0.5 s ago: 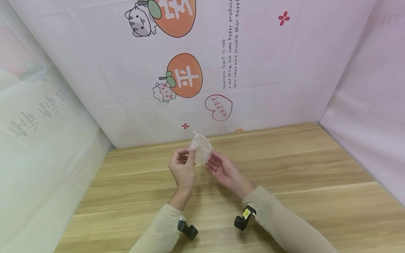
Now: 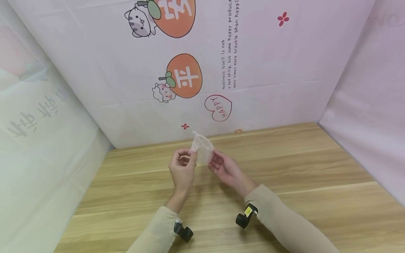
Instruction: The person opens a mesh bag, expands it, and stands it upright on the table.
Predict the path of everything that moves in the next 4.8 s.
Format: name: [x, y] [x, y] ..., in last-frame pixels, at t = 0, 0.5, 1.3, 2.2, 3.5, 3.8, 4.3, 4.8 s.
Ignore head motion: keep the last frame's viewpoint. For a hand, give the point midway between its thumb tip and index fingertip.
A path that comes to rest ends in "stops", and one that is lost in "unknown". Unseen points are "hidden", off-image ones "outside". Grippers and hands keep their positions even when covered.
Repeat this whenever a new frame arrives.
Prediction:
white mesh drawstring bag: [202, 150] [204, 153] [208, 160] [207, 161] [211, 163] [212, 164] stops
left hand: [197, 152] [188, 155] [203, 152] [203, 152] [206, 158] [208, 160] [208, 164] [208, 166]
right hand: [217, 151] [222, 146] [224, 149] [223, 151] [227, 158] [229, 161] [229, 163] [230, 165]

